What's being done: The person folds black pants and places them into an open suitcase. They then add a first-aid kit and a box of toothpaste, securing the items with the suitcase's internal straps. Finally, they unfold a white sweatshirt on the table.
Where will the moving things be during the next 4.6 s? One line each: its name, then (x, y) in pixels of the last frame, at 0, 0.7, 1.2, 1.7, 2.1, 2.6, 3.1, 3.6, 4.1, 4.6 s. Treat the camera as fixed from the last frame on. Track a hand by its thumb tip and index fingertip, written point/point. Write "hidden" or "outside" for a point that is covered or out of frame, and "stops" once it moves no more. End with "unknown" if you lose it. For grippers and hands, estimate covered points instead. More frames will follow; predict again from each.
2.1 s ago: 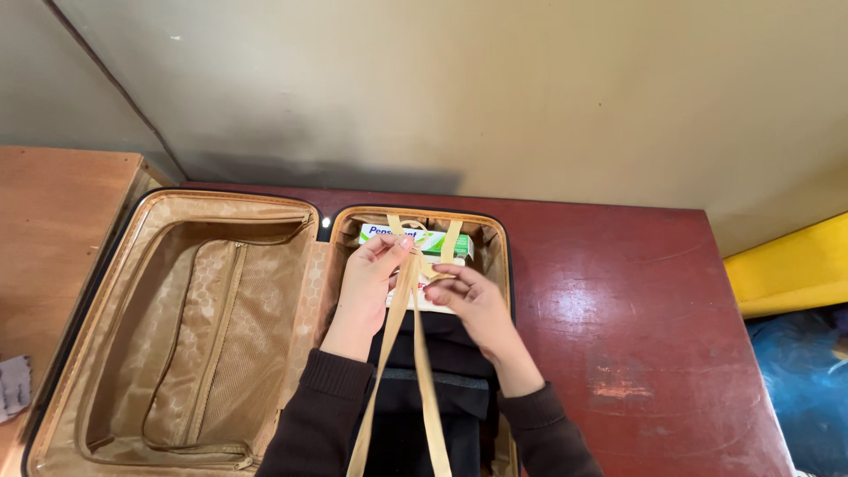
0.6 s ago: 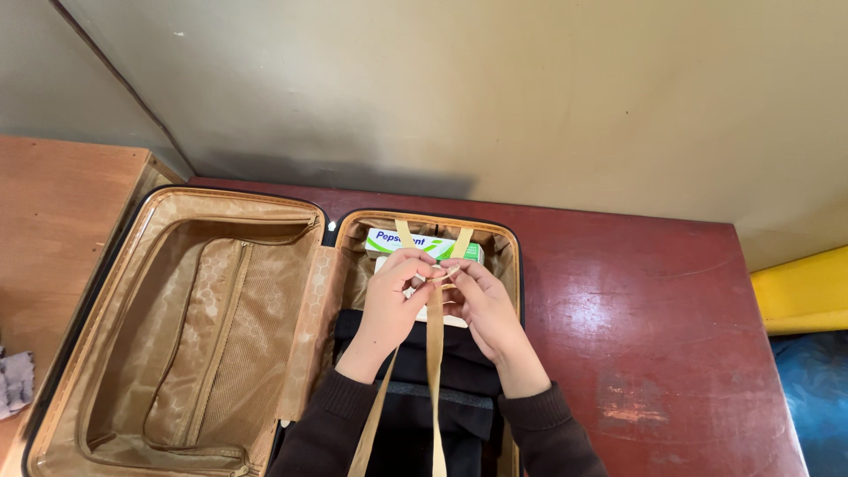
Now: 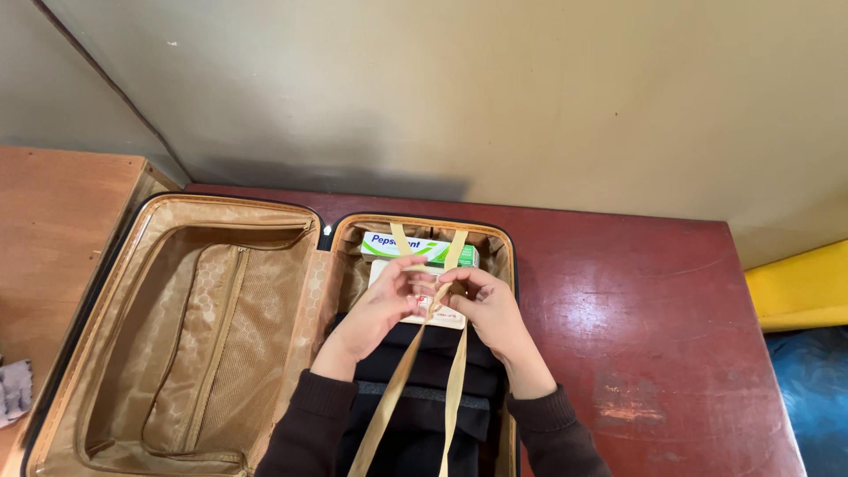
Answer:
short tan suitcase strap with buckle: (444, 274) (441, 278) (436, 278) (439, 282) (434, 286) (431, 280) (458, 258) (453, 266) (429, 302) (430, 297)
long tan suitcase strap with buckle: (427, 326) (456, 333) (425, 326) (436, 328) (423, 336) (415, 328) (393, 322) (425, 326) (423, 338) (423, 339)
left hand: (417, 297)/(427, 260) (428, 304)/(427, 298) (412, 287)/(425, 278) (438, 317)/(442, 308) (407, 285)/(416, 304) (410, 286)/(417, 279) (384, 280)/(392, 278) (419, 277)/(426, 282) (427, 275)/(434, 275) (424, 287)/(434, 282)
right hand: (448, 301)/(442, 280) (454, 284)/(452, 266) (445, 302)/(441, 278) (451, 294)/(447, 282) (439, 312)/(431, 289) (435, 288)/(431, 269) (474, 276)/(475, 251) (459, 290)/(451, 262) (427, 345)/(419, 326) (437, 337)/(441, 312)

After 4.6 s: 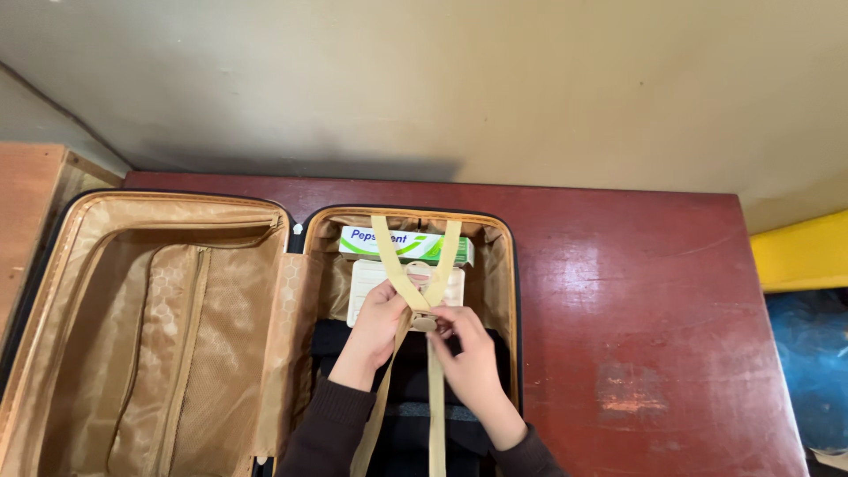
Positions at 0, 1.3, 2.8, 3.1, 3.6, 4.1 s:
short tan suitcase strap with buckle: (421, 298) (437, 283) (420, 273) stops
left hand: (415, 286)/(426, 281) (425, 316)/(429, 300) (421, 300)/(424, 290) (416, 294)/(413, 285) (405, 268)/(412, 269) (414, 279)/(408, 275)
right hand: (430, 341)/(433, 315) (441, 305)/(440, 272) (436, 301)/(432, 299) (429, 328)/(425, 331) (432, 350)/(427, 356) (416, 352)/(404, 364)

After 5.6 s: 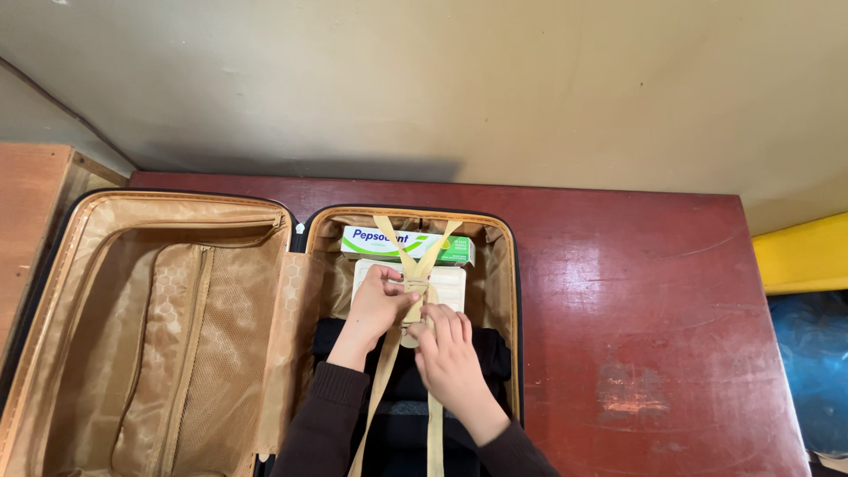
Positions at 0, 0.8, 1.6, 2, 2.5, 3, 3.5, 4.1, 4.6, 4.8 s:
short tan suitcase strap with buckle: (416, 274) (417, 276) (413, 272) (409, 269) (407, 265) (408, 269) (405, 270) (423, 296) stops
long tan suitcase strap with buckle: (401, 337) (406, 336) (413, 339) (411, 336) (410, 333) (408, 336) (405, 338) (412, 349) (407, 393) (414, 405)
left hand: (416, 297)/(400, 278) (418, 294)/(405, 274) (416, 302)/(413, 277) (410, 296)/(408, 272) (407, 292)/(408, 271) (405, 288)/(412, 272) (402, 291)/(411, 271) (385, 397)/(380, 365) outside/(387, 473) outside/(384, 472)
right hand: (420, 349)/(413, 325) (427, 344)/(421, 333) (412, 297)/(418, 277) (419, 280)/(417, 272) (415, 267)/(413, 261) (415, 300)/(409, 266) (411, 310)/(406, 272) (434, 378)/(447, 351) outside/(439, 470) outside/(445, 464)

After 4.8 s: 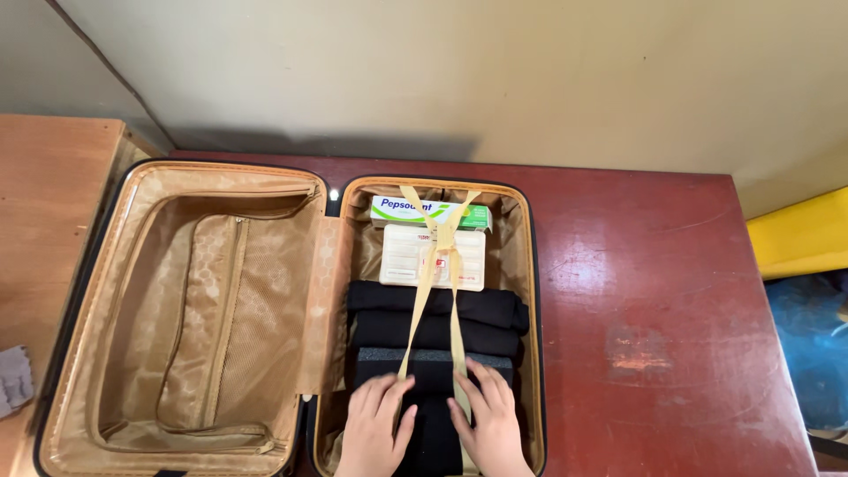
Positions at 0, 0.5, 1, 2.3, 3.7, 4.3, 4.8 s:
long tan suitcase strap with buckle: (436, 310) (438, 323) (440, 326) (432, 333) stops
tan fabric suitcase divider flap: (232, 325) (232, 325) (232, 325) (232, 325) (298, 309) (374, 322) (376, 325)
left hand: (412, 409)/(406, 379) (397, 465)/(377, 409) outside/(388, 448) (397, 415)/(384, 366) (328, 323)/(312, 285) (398, 351)/(407, 314) (397, 375)/(388, 326)
right hand: (452, 404)/(460, 376) (462, 430)/(467, 402) (480, 465)/(480, 447) (472, 402)/(495, 367) (384, 403)/(386, 380) (443, 380)/(444, 346) (460, 374)/(472, 337)

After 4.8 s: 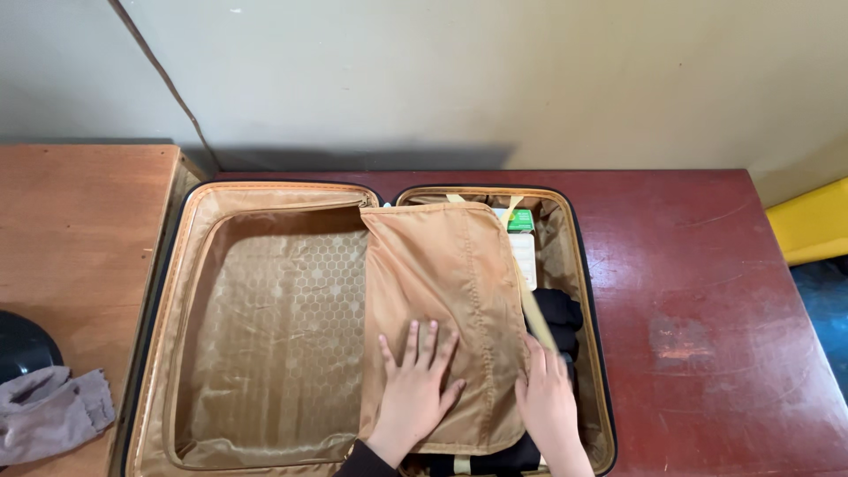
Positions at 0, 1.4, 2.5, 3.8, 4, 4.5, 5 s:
tan fabric suitcase divider flap: (443, 326) (468, 305) hidden hidden hidden hidden hidden
left hand: (459, 375)/(448, 328) (660, 462)/(637, 389) outside outside outside outside outside
right hand: (520, 370)/(531, 333) outside/(591, 454) outside outside outside outside outside

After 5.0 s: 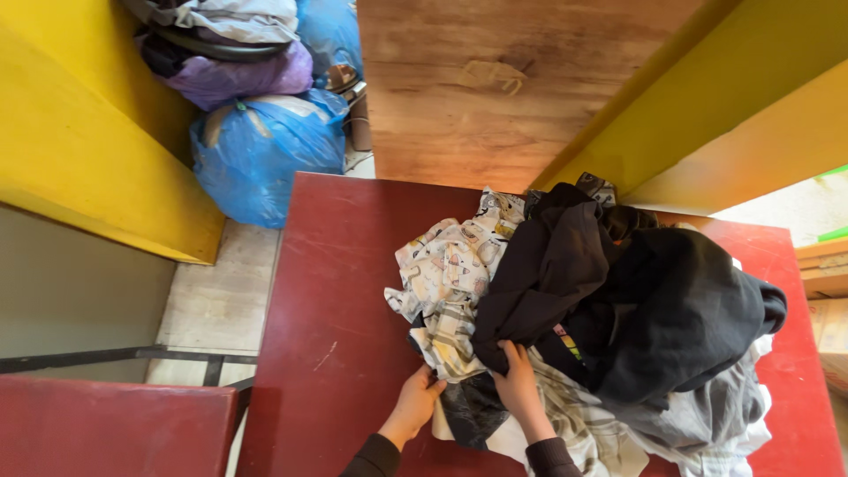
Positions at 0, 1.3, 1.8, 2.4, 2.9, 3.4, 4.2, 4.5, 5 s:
white sweatshirt: (488, 435) (373, 448) (381, 448) (296, 471) (303, 470) outside outside outside outside
dark brown garment: (543, 278) (443, 276) (449, 272) (460, 255) (460, 255) (460, 255) hidden hidden hidden
grey and white plaid shirt: (510, 384) (371, 428) (391, 421) (425, 460) (425, 460) (425, 460) hidden hidden hidden
left hand: (445, 380)/(447, 361) (350, 414)/(358, 408) (345, 419)/(349, 398) (212, 450)/(218, 414) outside outside outside outside outside
right hand: (496, 371)/(500, 343) (444, 375)/(427, 363) (458, 389)/(439, 380) (486, 373)/(468, 359) (377, 405)/(382, 348) (253, 395)/(230, 381) outside outside (115, 412)/(94, 401)

